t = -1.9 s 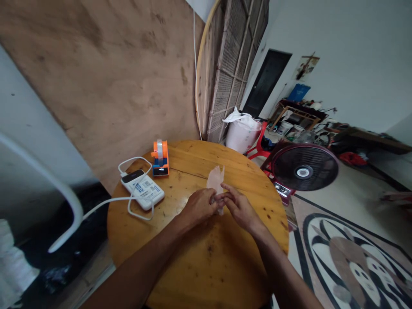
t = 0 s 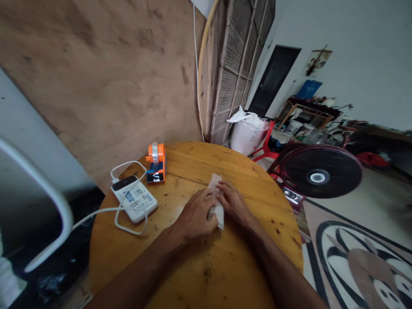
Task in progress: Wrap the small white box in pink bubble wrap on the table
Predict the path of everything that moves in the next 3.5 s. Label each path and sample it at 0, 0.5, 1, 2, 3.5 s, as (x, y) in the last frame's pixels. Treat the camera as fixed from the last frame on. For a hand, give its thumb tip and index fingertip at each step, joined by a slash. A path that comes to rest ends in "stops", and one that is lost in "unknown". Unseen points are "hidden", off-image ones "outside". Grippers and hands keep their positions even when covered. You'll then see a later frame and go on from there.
right hand: (219, 195)/(215, 188) (224, 194)/(217, 189) (217, 196)/(214, 198) (227, 194)/(221, 192) (219, 214)/(217, 216)

